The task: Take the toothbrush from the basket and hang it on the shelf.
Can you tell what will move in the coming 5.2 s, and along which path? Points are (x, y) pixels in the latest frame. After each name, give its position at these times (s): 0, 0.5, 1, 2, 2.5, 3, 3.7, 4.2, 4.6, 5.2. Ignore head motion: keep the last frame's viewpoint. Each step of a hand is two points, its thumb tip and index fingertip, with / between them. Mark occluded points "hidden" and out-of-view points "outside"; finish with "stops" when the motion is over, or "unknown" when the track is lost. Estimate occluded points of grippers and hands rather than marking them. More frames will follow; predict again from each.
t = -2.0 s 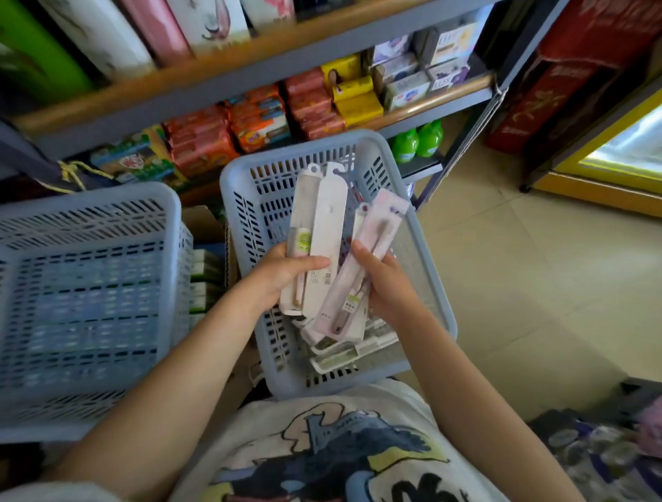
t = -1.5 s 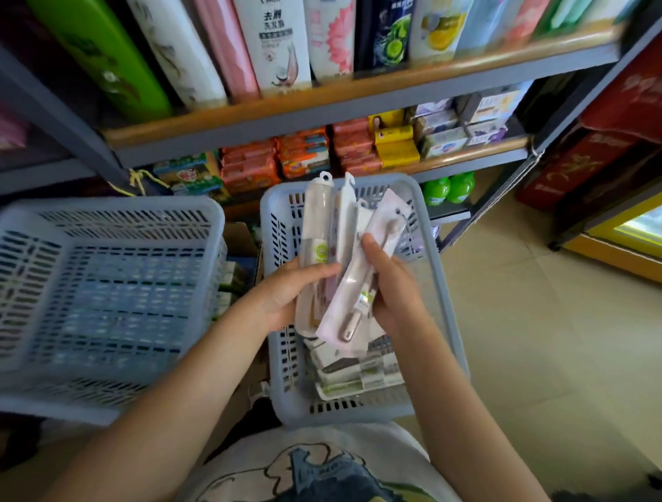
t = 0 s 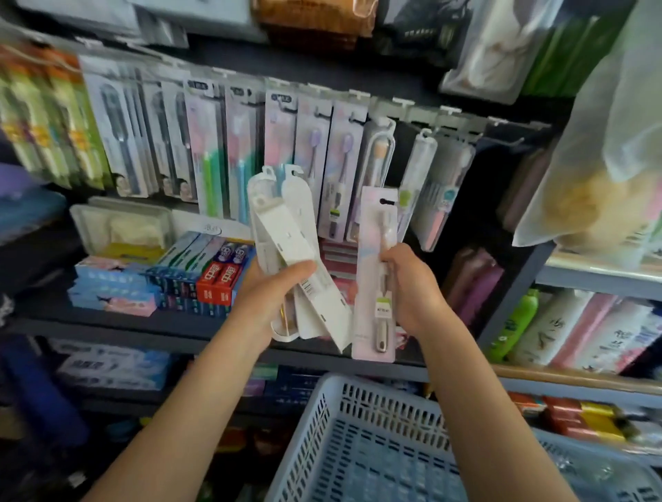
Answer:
pink carded toothbrush: (376, 274) (358, 205) (342, 182) (339, 176) (345, 159) stops
green-label toothbrush case: (305, 274) (290, 220) (272, 222) (267, 230) (273, 241) (329, 250) (383, 240) (445, 211) (412, 195) (450, 199)
purple-label orange toothbrush case: (301, 217) (284, 161) (273, 166) (276, 180) (276, 188) (291, 242) (322, 243) (353, 236) (346, 234) (364, 236)
green-label toothbrush case: (269, 257) (253, 209) (243, 209) (245, 219) (249, 230) (256, 237) (287, 239) (319, 230) (312, 228) (330, 230)
left hand: (309, 267)/(297, 248) (301, 223)/(281, 200) (290, 226)/(272, 205) (289, 232)/(272, 214) (291, 239)/(278, 223) (295, 251)/(286, 241) (326, 251)/(318, 239) (356, 244)/(345, 232) (349, 241)/(337, 228) (366, 245)/(358, 230)
right hand: (372, 255)/(370, 255) (358, 199)/(348, 207) (334, 161)/(337, 198) (339, 205)/(336, 224) (305, 239)/(309, 244) (323, 245)/(321, 238) (372, 230)/(370, 240) (435, 219)/(429, 207) (404, 203)/(395, 197) (436, 204)/(425, 202)

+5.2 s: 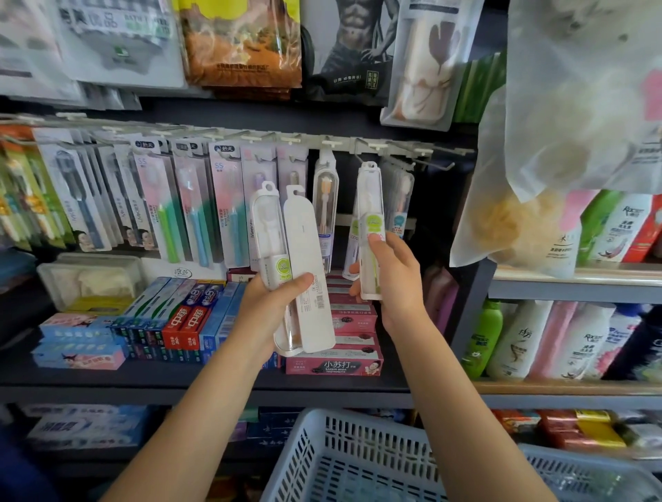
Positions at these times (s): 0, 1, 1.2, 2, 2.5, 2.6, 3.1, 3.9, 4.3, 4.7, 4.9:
green-label toothbrush case: (371, 232) (365, 221) (365, 221) (344, 210) stops
purple-label orange toothbrush case: (309, 271) (353, 305) (345, 302) (317, 289) (315, 254) (321, 248) (317, 236) (312, 228) (312, 222) (312, 207) (312, 207)
green-label toothbrush case: (275, 269) (301, 308) (298, 304) (281, 284) (270, 268) (263, 266) (268, 270) (268, 277) (272, 277) (318, 271) (366, 246)
left hand: (312, 280)/(304, 266) (336, 312)/(324, 299) (333, 310)/(322, 298) (312, 290)/(308, 282) (297, 275)/(298, 264) (290, 269)/(292, 265) (285, 258)/(290, 282) (284, 266)/(295, 277) (287, 264)/(294, 277) (328, 263)/(328, 267) (360, 255)/(363, 262)
right hand: (373, 235)/(366, 232) (358, 259)/(355, 270) (355, 266)/(348, 282) (318, 288)/(324, 303) (325, 278)/(324, 267) (333, 268)/(333, 255) (333, 259)/(332, 244) (320, 274)/(311, 290) (316, 269)/(310, 286) (315, 296)/(311, 309) (355, 273)/(348, 284)

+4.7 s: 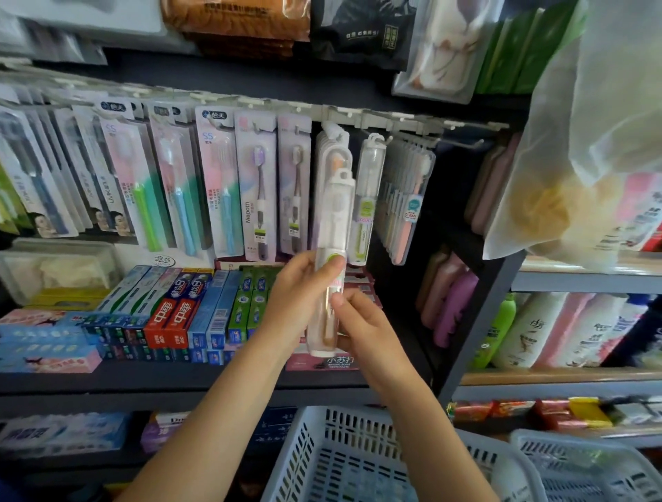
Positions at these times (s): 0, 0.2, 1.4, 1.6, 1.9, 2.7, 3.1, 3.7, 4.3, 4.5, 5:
green-label toothbrush case: (331, 264) (387, 235) (376, 218) (371, 209) (371, 207) hidden hidden hidden hidden (369, 215) (369, 215)
green-label toothbrush case: hidden hidden hidden hidden hidden hidden hidden outside outside outside (407, 381)
green-label toothbrush case: hidden hidden hidden hidden hidden outside outside outside (628, 499) (545, 479) (350, 385)
green-label toothbrush case: hidden hidden hidden hidden hidden hidden hidden outside (580, 481) (496, 464) (305, 368)
left hand: (344, 255)/(342, 258) (382, 246)/(383, 254) (372, 252)/(368, 254) (363, 256)/(360, 253) (361, 283)/(359, 280) outside outside outside (619, 492)/(607, 472) (549, 476)/(516, 442) (354, 361)/(338, 340)
right hand: (329, 292)/(322, 306) (374, 266)/(366, 278) (374, 270)/(359, 282) (367, 261)/(348, 269) (369, 277)/(353, 290) outside outside outside (653, 494)/(634, 499) (590, 463)/(562, 454) (406, 380)/(378, 382)

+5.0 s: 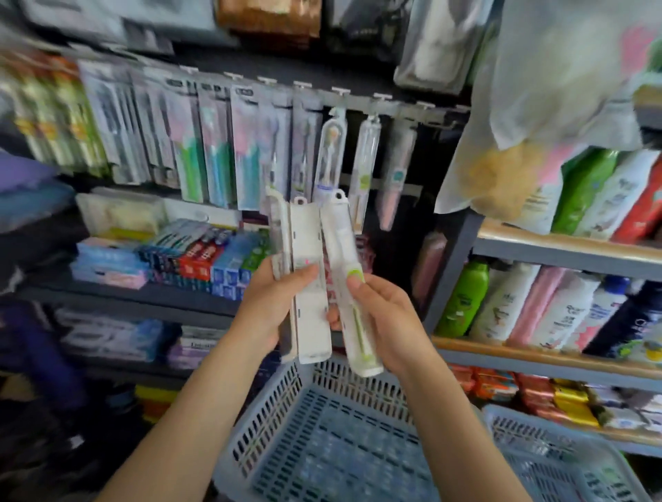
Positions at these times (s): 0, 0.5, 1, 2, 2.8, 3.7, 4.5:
green-label toothbrush case: (350, 283) (367, 190) (370, 171) (364, 180) (366, 164) hidden hidden
green-label toothbrush case: (309, 281) (302, 220) (321, 213) (324, 237) (355, 215) (366, 174) (362, 174)
green-label toothbrush case: (281, 271) (282, 217) (304, 211) (303, 236) (317, 239) (311, 229) (311, 233)
left hand: (317, 270)/(311, 259) (318, 211)/(310, 197) (335, 208)/(328, 195) (331, 226)/(329, 219) (347, 227)/(343, 227) (333, 204)/(331, 217) (336, 214)/(329, 222)
right hand: (348, 279)/(332, 286) (361, 169)/(361, 209) (367, 158)/(358, 179) (357, 225)/(351, 248) (364, 227)/(340, 254) (371, 202)/(362, 205) (363, 216)/(351, 233)

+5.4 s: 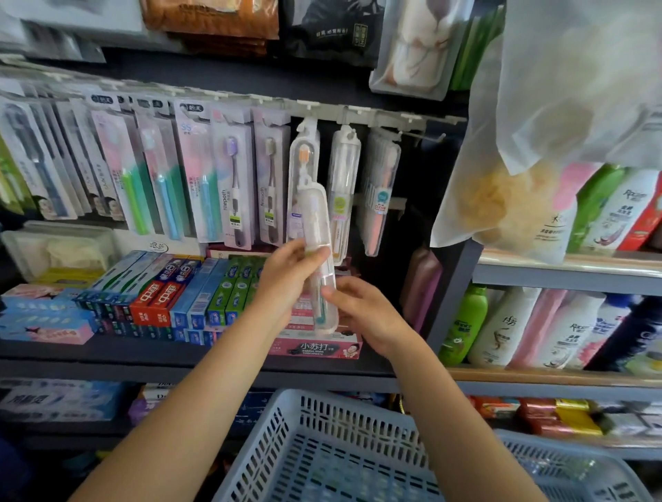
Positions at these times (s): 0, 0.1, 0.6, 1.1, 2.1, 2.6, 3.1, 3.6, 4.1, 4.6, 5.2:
green-label toothbrush case: (319, 257) (332, 243) (345, 210) (347, 208) (339, 198) hidden hidden hidden hidden hidden hidden
left hand: (329, 250)/(325, 244) (339, 240)/(332, 231) (347, 226)/(347, 217) (349, 219)/(348, 211) (335, 255)/(331, 259) (480, 483)/(476, 497) outside outside outside outside outside
right hand: (320, 285)/(319, 289) (331, 280)/(328, 279) (343, 236)/(334, 244) (350, 237)/(340, 240) (338, 261)/(328, 273) outside outside outside outside outside outside

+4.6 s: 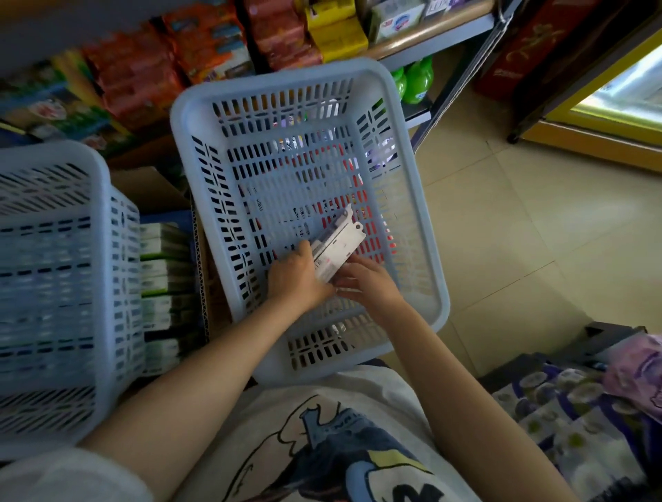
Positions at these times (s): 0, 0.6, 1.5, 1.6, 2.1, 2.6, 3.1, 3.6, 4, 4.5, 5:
green-label toothbrush case: (329, 236) (255, 160) hidden hidden hidden hidden hidden hidden hidden hidden hidden
green-label toothbrush case: (337, 252) (284, 196) hidden hidden hidden hidden hidden hidden hidden hidden hidden
left hand: (336, 287)/(306, 253) (304, 209)/(273, 183) unknown
right hand: (344, 270)/(333, 263) (293, 196)/(275, 194) unknown

